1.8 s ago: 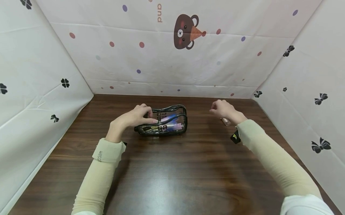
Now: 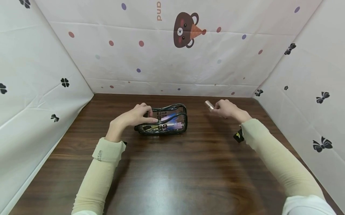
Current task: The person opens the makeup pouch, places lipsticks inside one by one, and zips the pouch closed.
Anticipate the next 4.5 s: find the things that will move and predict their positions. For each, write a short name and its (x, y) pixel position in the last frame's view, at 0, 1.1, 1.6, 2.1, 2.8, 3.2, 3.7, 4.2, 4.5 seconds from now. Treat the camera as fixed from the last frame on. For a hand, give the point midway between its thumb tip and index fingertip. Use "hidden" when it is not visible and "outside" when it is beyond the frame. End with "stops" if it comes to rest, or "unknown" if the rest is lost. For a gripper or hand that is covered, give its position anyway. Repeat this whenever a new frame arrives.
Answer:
rose-gold lipstick: (210, 106) (194, 100) (182, 100) (173, 103) (163, 109) (162, 112) (159, 116) hidden hidden
right hand: (216, 113) (199, 107) (188, 107) (179, 108) (170, 114) (168, 115) (165, 118) (172, 104) (195, 100)

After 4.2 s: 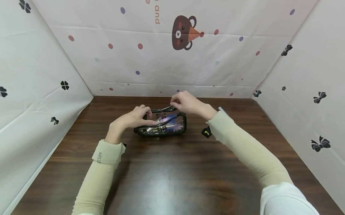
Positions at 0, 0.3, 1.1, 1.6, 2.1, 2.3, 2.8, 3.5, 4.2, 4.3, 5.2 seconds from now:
silver lipstick: (223, 112) (223, 112) (222, 112) (222, 112) (217, 107) (216, 105) (211, 102) (206, 99) (196, 99) (193, 99) (174, 107)
right hand: (171, 105) (194, 101) (226, 114) (228, 117) (222, 113) (221, 110) (217, 107) (211, 103) (201, 104) (199, 105) (180, 111)

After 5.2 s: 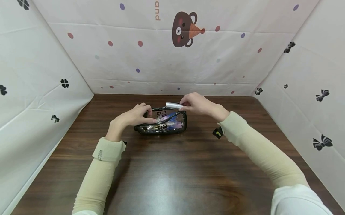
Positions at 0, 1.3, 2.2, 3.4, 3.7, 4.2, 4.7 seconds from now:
right hand: (181, 110) (187, 108) (187, 119) stops

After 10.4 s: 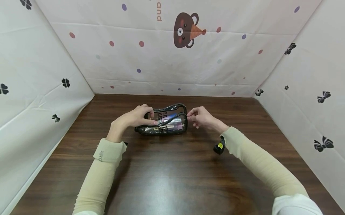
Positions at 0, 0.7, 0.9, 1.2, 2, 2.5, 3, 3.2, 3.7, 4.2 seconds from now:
left hand: (155, 122) (158, 115) (159, 116) (159, 116) (179, 116) (179, 117) (179, 119) (179, 119) (185, 111) (181, 112)
right hand: (189, 119) (190, 116) (190, 115) (190, 115) (190, 114) (189, 109) (185, 108) (184, 107) (186, 105) (188, 104)

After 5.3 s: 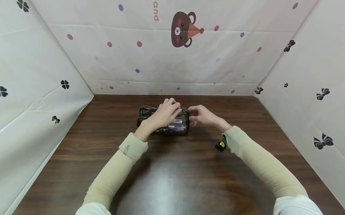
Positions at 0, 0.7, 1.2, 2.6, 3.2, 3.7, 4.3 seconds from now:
left hand: (182, 113) (185, 118) (188, 119) (182, 116) (179, 114) (177, 115) (174, 116)

